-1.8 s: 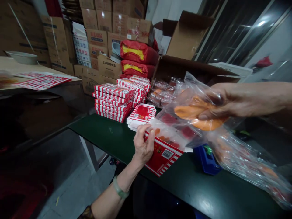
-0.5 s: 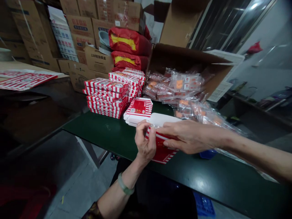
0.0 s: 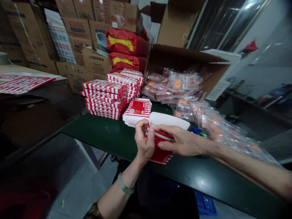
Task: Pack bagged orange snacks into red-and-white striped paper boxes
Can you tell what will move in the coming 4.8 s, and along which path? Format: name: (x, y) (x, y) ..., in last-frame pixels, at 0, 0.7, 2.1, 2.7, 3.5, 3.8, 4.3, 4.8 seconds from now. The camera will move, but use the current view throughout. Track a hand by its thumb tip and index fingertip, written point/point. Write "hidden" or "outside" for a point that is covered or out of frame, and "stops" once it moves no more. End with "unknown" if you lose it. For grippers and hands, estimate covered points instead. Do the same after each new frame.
red-and-white striped paper box: (162, 145) (164, 142) (166, 141) (165, 146) (171, 146) (171, 146) (173, 144) (176, 138)
clear bag of orange snacks: (159, 130) (167, 128) hidden hidden hidden hidden hidden hidden
left hand: (151, 128)/(149, 122) (154, 126)/(155, 127) (152, 125)/(152, 124) (159, 124)/(156, 124) (162, 127)/(162, 126) (164, 126)/(163, 127) (167, 137)/(166, 132) (167, 133)/(170, 127)
right hand: (160, 145)/(152, 137) (184, 136)/(178, 135) (184, 135)/(181, 133) (182, 134)/(180, 134) (189, 138)/(189, 136) (189, 133)/(188, 137) (185, 143)/(188, 140) (215, 141)/(216, 144)

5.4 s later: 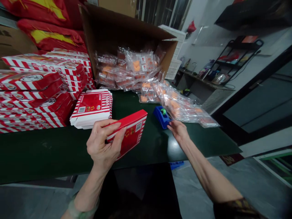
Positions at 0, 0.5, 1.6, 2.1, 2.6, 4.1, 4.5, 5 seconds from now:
red-and-white striped paper box: (130, 133) (127, 136) hidden outside outside outside stops
red-and-white striped paper box: (93, 103) (93, 103) (93, 103) (93, 103) (93, 103) (118, 112) (131, 142) (134, 143)

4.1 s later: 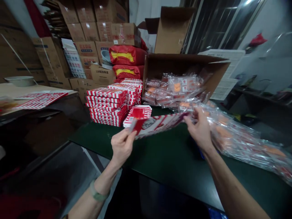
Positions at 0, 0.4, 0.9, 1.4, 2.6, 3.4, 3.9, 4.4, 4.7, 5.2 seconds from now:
red-and-white striped paper box: (157, 125) (162, 157) (165, 158) (170, 160) (168, 145) (166, 148) (165, 148) (166, 147) (164, 150) (164, 153)
left hand: (137, 133)/(139, 132) (163, 187)/(161, 178) (164, 192)/(162, 181) (167, 170)/(173, 148) (168, 133)/(164, 130) (161, 144)/(150, 125) (150, 130)/(155, 131) (157, 131)/(153, 125) (152, 133)/(154, 133) (157, 140)/(155, 139)
right hand: (186, 115)/(193, 107) (177, 137)/(174, 137) (161, 138)/(166, 138) (173, 142)/(181, 143) (177, 142)/(173, 143) (180, 149)/(185, 139) (183, 145)/(183, 139) (187, 143)/(187, 136) (187, 147)/(184, 144) (172, 151)/(167, 136)

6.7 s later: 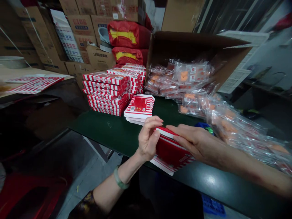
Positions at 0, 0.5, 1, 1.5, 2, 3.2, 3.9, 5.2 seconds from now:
red-and-white striped paper box: (170, 151) (171, 149) (174, 150) (176, 149) (171, 150) (173, 149) (173, 148) (171, 138)
left hand: (158, 133)/(161, 126) (167, 131)/(166, 129) (166, 133)/(167, 126) (165, 129)/(167, 127) (167, 129)/(167, 130) (176, 146)/(175, 131) (172, 143)/(175, 134) (170, 127)/(172, 125)
right hand: (174, 138)/(169, 140) (182, 135)/(172, 127) (194, 142)/(190, 142) (199, 141)/(189, 139) (196, 147)/(191, 139) (194, 152)/(200, 142) (196, 148)/(196, 144) (222, 131)/(221, 131)

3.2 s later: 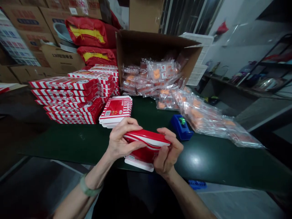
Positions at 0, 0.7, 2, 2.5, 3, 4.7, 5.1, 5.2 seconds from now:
red-and-white striped paper box: (144, 149) (145, 148) (143, 138) (145, 139) (145, 140) (127, 152) (121, 150) (119, 150)
left hand: (147, 145)/(143, 130) (144, 142)/(144, 133) (141, 127)/(141, 125) (142, 130)/(142, 128) (142, 131)/(142, 129) (119, 145)/(115, 133) unknown
right hand: (164, 146)/(166, 136) (165, 142)/(165, 138) (191, 119)/(190, 120) (190, 125)/(188, 126) (177, 135)/(176, 138) (132, 144)/(131, 143) (157, 98)/(164, 95) (158, 97)/(162, 95)

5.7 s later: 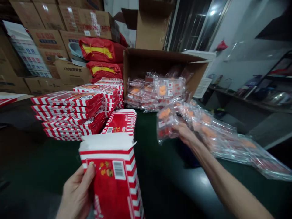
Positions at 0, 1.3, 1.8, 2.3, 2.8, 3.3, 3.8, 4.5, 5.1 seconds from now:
red-and-white striped paper box: (113, 181) (157, 167) (153, 169) (160, 176) (160, 186) (155, 181) (154, 182) (154, 188) (155, 192)
clear bag of orange snacks: (167, 123) hidden hidden (227, 105) (211, 130) (197, 126) (186, 123) (181, 133) (174, 148)
left hand: (99, 166)/(102, 161) (142, 150)/(141, 143) (137, 148)/(140, 152) (145, 152)/(147, 155) (139, 152)/(142, 158) (133, 143)/(135, 152) (125, 146)/(131, 161) (129, 150)/(130, 150) (128, 152)/(133, 157)

